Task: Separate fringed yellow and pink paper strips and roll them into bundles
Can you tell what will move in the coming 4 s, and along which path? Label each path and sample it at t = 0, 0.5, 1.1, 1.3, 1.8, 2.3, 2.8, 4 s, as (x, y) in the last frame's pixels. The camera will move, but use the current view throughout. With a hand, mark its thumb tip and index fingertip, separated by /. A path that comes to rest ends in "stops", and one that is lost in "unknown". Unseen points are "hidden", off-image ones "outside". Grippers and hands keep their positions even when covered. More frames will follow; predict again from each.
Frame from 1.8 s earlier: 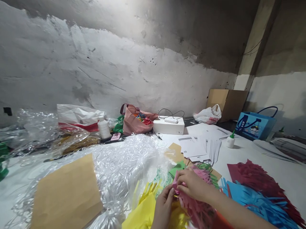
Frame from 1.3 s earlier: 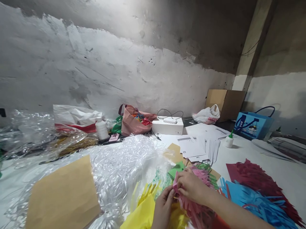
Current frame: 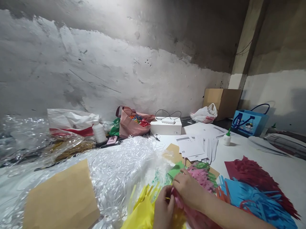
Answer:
pink fringed paper sheet: hidden (187, 193) (202, 154) (226, 149) outside hidden hidden hidden
stack of pink fringed paper: (195, 191) (197, 193) (184, 186) (184, 184) (186, 188) (188, 193) stops
left hand: (174, 192)/(174, 190) (175, 196)/(176, 196) (164, 179)/(161, 185) (164, 176)/(161, 179) outside/(225, 205) unknown
right hand: (176, 188)/(175, 191) (176, 181)/(177, 185) (217, 140)/(219, 140) (239, 132)/(241, 132) outside unknown

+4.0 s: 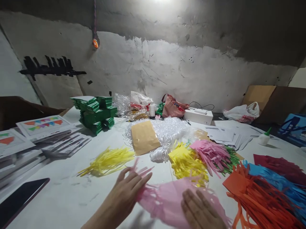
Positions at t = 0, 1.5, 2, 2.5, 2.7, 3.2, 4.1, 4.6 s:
pink fringed paper sheet: (171, 201) (164, 217) (163, 213) (162, 215) (162, 215) (165, 207) (165, 210) (163, 211)
right hand: (192, 213)/(179, 204) outside (170, 224)/outside (174, 213)/(174, 225) (175, 204)/(175, 214) (178, 188)/(173, 191) (176, 206)/(171, 211) (175, 194)/(175, 204)

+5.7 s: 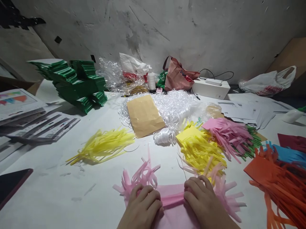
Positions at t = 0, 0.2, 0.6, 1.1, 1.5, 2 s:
left hand: (162, 202)/(163, 209) (160, 195)/(160, 205) (164, 198)/(164, 206) (161, 194)/(163, 205) (160, 194)/(163, 199) (166, 190)/(166, 199)
right hand: (187, 193)/(186, 202) (189, 187)/(185, 194) (181, 192)/(180, 204) (179, 194)/(180, 204) (185, 189)/(184, 195) (178, 194)/(179, 201)

